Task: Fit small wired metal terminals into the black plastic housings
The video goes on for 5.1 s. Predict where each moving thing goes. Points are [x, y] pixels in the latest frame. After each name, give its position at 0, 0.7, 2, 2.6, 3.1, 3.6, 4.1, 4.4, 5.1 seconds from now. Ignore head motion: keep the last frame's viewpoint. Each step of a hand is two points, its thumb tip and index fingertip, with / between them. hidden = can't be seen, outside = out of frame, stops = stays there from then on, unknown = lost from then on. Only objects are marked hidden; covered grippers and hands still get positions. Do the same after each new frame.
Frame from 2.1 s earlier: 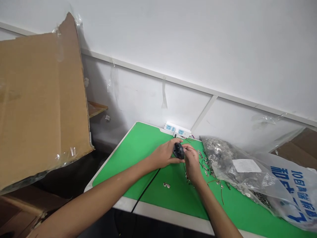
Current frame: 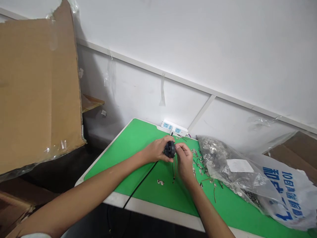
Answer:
black plastic housing: [169, 149] [171, 153] [170, 151] [170, 153] [170, 145] [169, 150] [169, 150] [176, 153] [181, 158]
left hand: [173, 165]/[174, 143] [174, 164]/[175, 148] [175, 165]/[174, 146] [174, 165]/[175, 145] [174, 158]/[172, 138] [173, 161]/[171, 146] [176, 163]/[173, 143] [180, 167]/[176, 146] [177, 161]/[180, 156]
right hand: [176, 145]/[174, 149] [175, 147]/[176, 154] [171, 148]/[171, 154] [172, 148]/[172, 154] [179, 142]/[179, 137] [173, 144]/[176, 140] [174, 142]/[172, 139] [181, 140]/[169, 144] [190, 139]/[177, 146]

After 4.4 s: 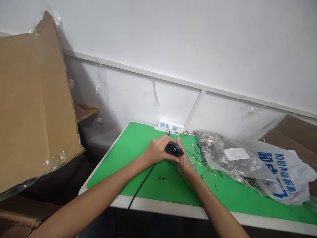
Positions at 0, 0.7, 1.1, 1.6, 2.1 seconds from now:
black plastic housing: [174, 149] [180, 154] [180, 154] [178, 142] [175, 146]
left hand: [179, 162]/[173, 143] [175, 157]/[179, 152] [177, 157]/[180, 152] [179, 149]/[175, 142] [179, 142]/[171, 147]
right hand: [177, 137]/[166, 143] [185, 135]/[175, 143] [185, 134]/[176, 143] [184, 135]/[175, 140] [183, 134]/[178, 135]

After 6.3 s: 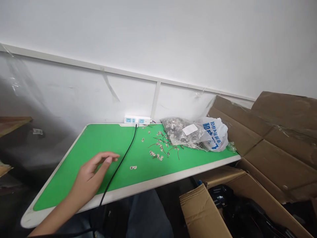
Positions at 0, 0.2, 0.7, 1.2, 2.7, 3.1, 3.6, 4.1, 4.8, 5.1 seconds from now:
black plastic housing: hidden hidden [227, 166] [134, 133] [141, 138] [140, 140] [136, 134] [139, 137] [139, 136] [136, 134]
small wired metal terminal: hidden hidden hidden hidden hidden hidden hidden hidden [156, 143] [154, 135]
left hand: [113, 157]/[116, 157] [128, 137]/[130, 138] [132, 125]/[134, 125] [130, 137]/[130, 123] [139, 141]/[142, 132] [139, 143]/[143, 131] [130, 136]/[136, 123] [132, 137]/[139, 128] [132, 138]/[139, 128] [136, 135]/[136, 129]

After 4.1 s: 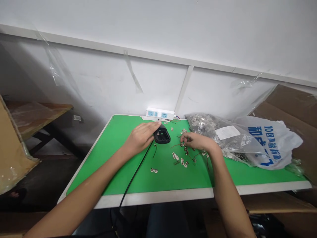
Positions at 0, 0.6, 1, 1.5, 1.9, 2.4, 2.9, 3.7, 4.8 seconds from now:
black plastic housing: [161, 135] [162, 134] [159, 130] [161, 137] [160, 138] [160, 139] [160, 139] [164, 137] [167, 141]
small wired metal terminal: hidden [180, 143] [178, 132] [166, 133] [164, 135] [163, 135] [163, 135] [166, 134] hidden
left hand: [154, 134]/[162, 124] [154, 135]/[162, 125] [158, 131]/[159, 124] [161, 128]/[162, 133] [162, 129]/[161, 135] [162, 130]/[161, 137] [162, 130]/[161, 138] [161, 132]/[163, 138] [170, 151]/[167, 131]
right hand: [186, 146]/[182, 144] [182, 147]/[182, 148] [179, 132]/[176, 132] [167, 132]/[169, 132] [165, 134]/[165, 135] [165, 133]/[164, 137] [165, 133]/[164, 137] [170, 135]/[166, 135] [166, 138]/[167, 139]

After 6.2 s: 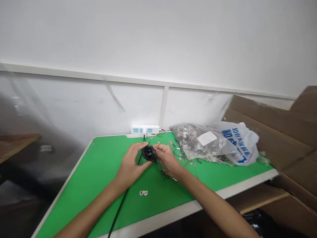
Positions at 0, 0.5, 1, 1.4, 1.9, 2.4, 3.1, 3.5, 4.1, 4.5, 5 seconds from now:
black plastic housing: [150, 153] [150, 160] [150, 158] [150, 160] [150, 161] [149, 158] [148, 158] [149, 154] [148, 159] stops
left hand: [149, 157]/[148, 146] [153, 165]/[150, 152] [154, 166]/[150, 149] [155, 167]/[151, 151] [154, 166]/[150, 153] [153, 164]/[149, 150] [153, 162]/[147, 149] [151, 159]/[146, 147] [152, 164]/[146, 152] [153, 164]/[146, 152] [152, 162]/[149, 149]
right hand: [151, 149]/[150, 150] [150, 154]/[151, 156] [151, 153]/[152, 154] [149, 156]/[151, 156] [149, 157]/[151, 157] [149, 154]/[151, 155] [151, 152]/[153, 149] [150, 151]/[155, 139] [148, 153]/[150, 148] [148, 154]/[148, 153] [148, 153]/[144, 157]

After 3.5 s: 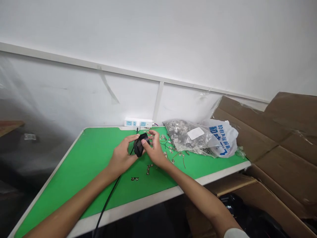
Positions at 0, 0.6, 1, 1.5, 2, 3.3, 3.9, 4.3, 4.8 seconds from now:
black plastic housing: [141, 145] [140, 149] [139, 149] [141, 148] [142, 149] [125, 135] [135, 136] [139, 140] [140, 143]
small metal terminal: hidden hidden hidden hidden hidden [145, 164] [151, 139] [142, 142] [141, 142]
left hand: [142, 149]/[139, 137] [143, 154]/[138, 142] [144, 153]/[138, 141] [143, 151]/[141, 139] [145, 152]/[142, 141] [123, 131]/[124, 134] [134, 134]/[134, 134] [140, 138]/[139, 139] [141, 139]/[140, 138]
right hand: [141, 141]/[148, 132] [140, 143]/[142, 139] [140, 143]/[140, 144] [140, 143]/[136, 147] unknown

